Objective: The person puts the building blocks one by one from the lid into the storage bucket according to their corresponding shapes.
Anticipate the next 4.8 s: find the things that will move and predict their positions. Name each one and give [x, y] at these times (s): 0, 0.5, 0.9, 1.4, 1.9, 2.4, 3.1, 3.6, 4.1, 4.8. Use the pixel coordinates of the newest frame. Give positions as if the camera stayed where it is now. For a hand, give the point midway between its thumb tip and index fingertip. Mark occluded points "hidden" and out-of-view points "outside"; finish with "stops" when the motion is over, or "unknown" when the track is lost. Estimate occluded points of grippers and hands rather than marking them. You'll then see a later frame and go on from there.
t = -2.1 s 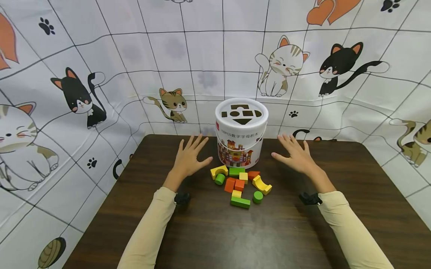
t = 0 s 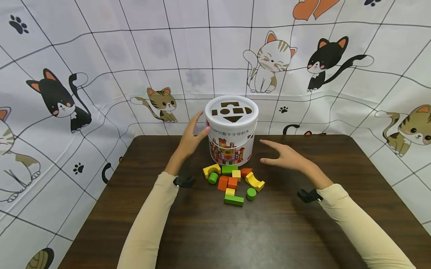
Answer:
red-orange cube block: [232, 183] [232, 183] [232, 183] [232, 183] [232, 182] [232, 182] [231, 172] [236, 145] [244, 111] [240, 102]
left hand: [204, 119] [212, 112] stops
right hand: [258, 150] [248, 161] [237, 172] [228, 183] [227, 184] [228, 182] [228, 172] [234, 146] [243, 111] [239, 102]

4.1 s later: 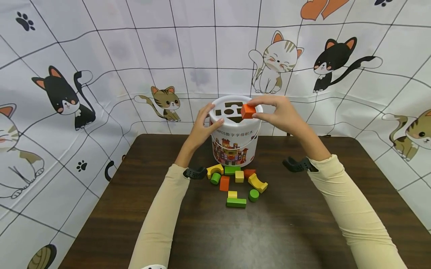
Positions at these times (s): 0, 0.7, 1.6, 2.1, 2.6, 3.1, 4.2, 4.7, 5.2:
red-orange cube block: [249, 111] [244, 103] [241, 109] hidden hidden hidden hidden hidden hidden
right hand: [248, 112] [243, 102] [242, 107] [244, 106] [244, 109] [243, 128] [239, 174] [237, 175] [236, 176]

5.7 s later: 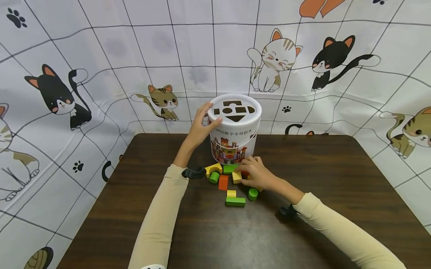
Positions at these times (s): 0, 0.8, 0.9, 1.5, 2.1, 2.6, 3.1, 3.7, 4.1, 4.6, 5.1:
yellow cube block: [237, 177] [239, 164] [240, 160] [246, 132] [248, 104] [243, 101] [243, 105] hidden hidden hidden hidden
right hand: [234, 177] [236, 165] [237, 161] [245, 133] [247, 105] [242, 101] [241, 105] [240, 106] [241, 107] [244, 113] [250, 130]

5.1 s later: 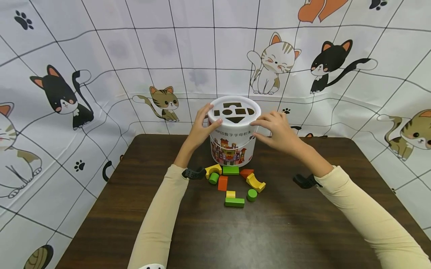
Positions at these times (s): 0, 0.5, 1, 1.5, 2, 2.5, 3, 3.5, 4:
yellow arch block: [255, 183] [255, 183] [255, 183] [255, 179] [256, 176] [255, 178] [254, 178] [255, 178] [255, 165]
right hand: [249, 131] [253, 153] [255, 179] [258, 180] [258, 180] [255, 181] [255, 179] [256, 178] [257, 164]

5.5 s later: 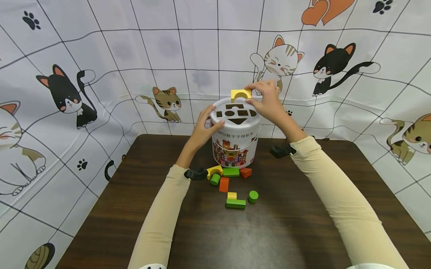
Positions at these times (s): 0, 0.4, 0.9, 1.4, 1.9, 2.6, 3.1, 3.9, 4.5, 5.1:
yellow arch block: [241, 94] [236, 97] [235, 99] [235, 112] hidden hidden hidden hidden hidden hidden
right hand: [242, 96] [238, 98] [236, 100] [236, 102] [237, 102] [242, 116] [249, 145] [242, 174] [248, 177] [251, 173]

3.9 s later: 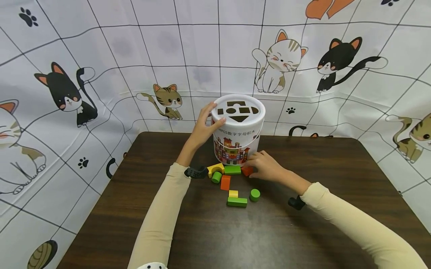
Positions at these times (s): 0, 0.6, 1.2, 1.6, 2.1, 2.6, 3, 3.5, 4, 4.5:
red-orange triangular block: [247, 171] [252, 175] [255, 170] [255, 154] [254, 131] [244, 113] [239, 115] [239, 116] hidden hidden
right hand: [243, 172] [250, 176] [253, 171] [255, 155] [253, 132] [241, 114] [237, 114] [239, 115] [240, 113] [247, 117]

